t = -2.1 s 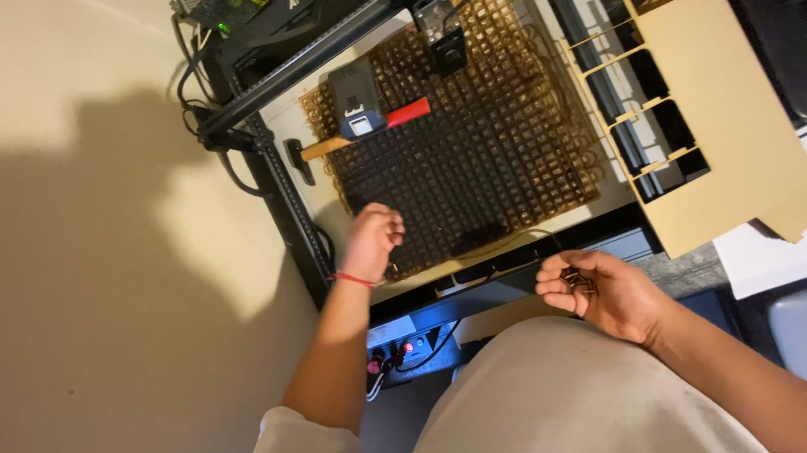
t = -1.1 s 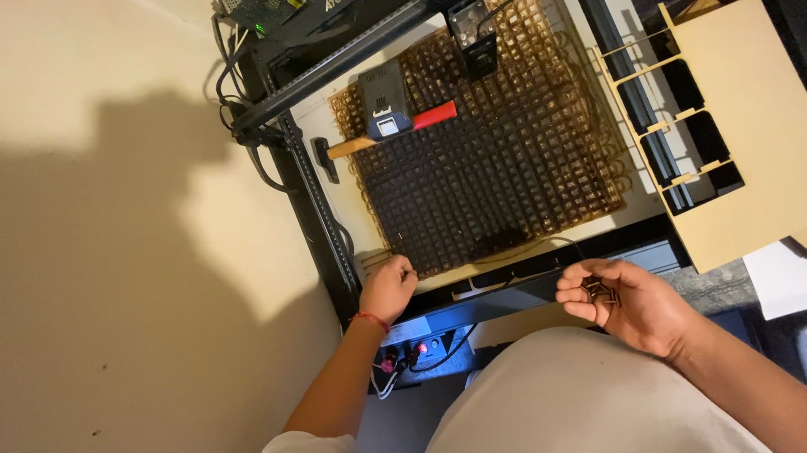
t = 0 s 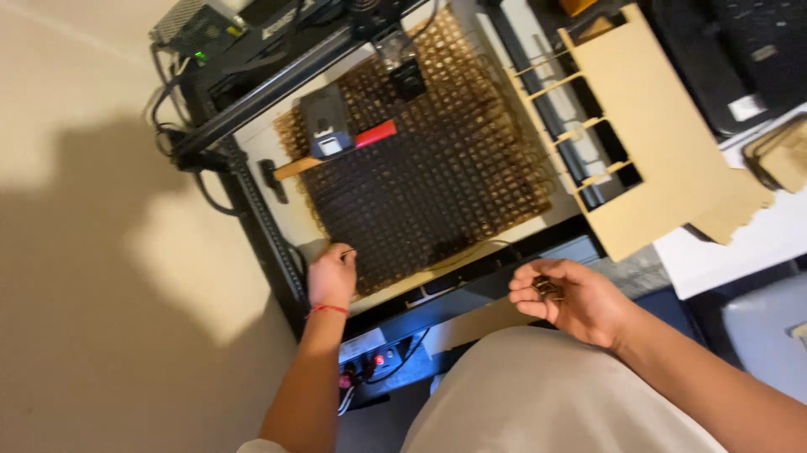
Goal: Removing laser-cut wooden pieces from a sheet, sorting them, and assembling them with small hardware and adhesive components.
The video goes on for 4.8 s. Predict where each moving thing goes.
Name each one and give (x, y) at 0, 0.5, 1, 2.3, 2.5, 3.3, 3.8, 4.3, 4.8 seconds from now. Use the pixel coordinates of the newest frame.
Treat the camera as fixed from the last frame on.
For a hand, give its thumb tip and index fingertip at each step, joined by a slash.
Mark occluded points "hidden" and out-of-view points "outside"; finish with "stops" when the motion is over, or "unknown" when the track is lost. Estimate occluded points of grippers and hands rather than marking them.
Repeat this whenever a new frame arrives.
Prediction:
laser-cut wooden sheet: (628, 136) (628, 136) (628, 136) (637, 129) (644, 132) (674, 114) (509, 211) (423, 211) (410, 199)
bunch of small wooden offcuts: (547, 289) (579, 299) outside hidden hidden hidden hidden hidden hidden
left hand: (351, 252)/(352, 253) (524, 298)/(527, 303) outside (617, 241)/(607, 243) (621, 243)/(617, 240) outside (447, 362)/(457, 351) (339, 266)/(339, 254) (346, 245)/(334, 234)
right hand: (547, 268)/(520, 275) (568, 279)/(540, 291) (796, 233)/outside unknown

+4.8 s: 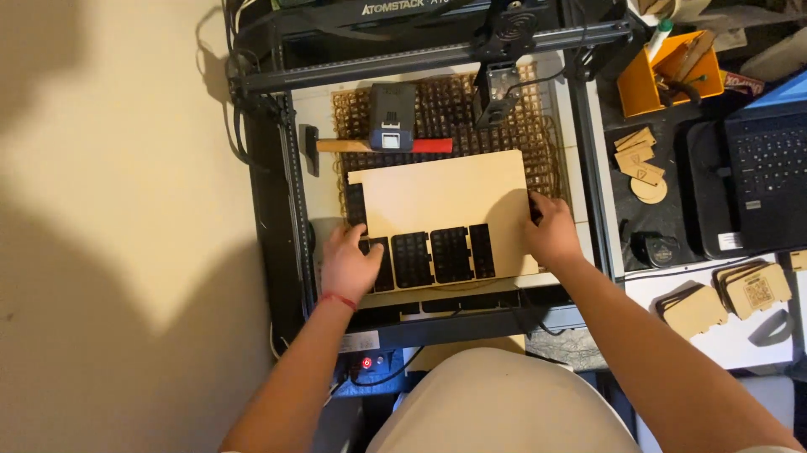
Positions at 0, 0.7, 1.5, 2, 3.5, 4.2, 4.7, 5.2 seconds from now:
laser-cut wooden sheet: (444, 219) (448, 217) (449, 215) (450, 217) (470, 210) stops
left hand: (379, 243)/(363, 227) (382, 247)/(365, 219) (406, 282)/(392, 222) (379, 297)/(371, 231) (401, 286)/(401, 235) stops
right hand: (527, 226)/(531, 199) (525, 236)/(532, 204) (517, 245)/(516, 209) (530, 276)/(527, 250) (536, 274)/(545, 253) stops

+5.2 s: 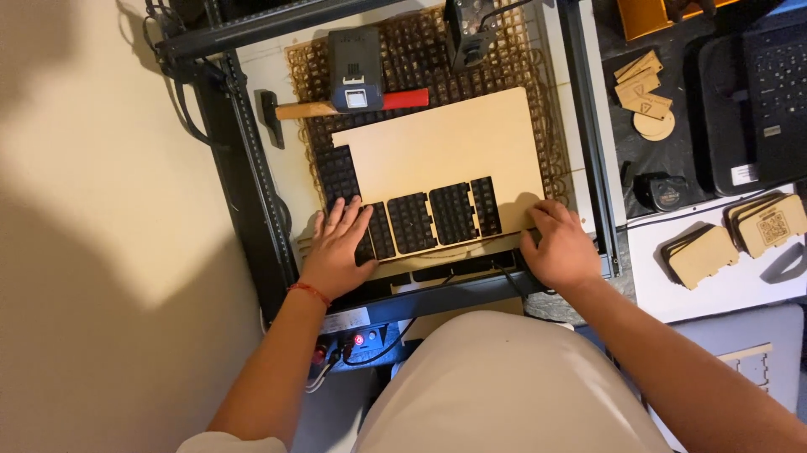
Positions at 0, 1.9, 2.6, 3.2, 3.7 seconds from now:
dark grey box-shaped device: (354, 70) (350, 59) (407, 200) (415, 232) (415, 232)
left hand: (376, 262)/(372, 208) (382, 74)/(316, 39) (412, 230)/(421, 171) (414, 264)/(432, 216) (413, 264)/(432, 215)

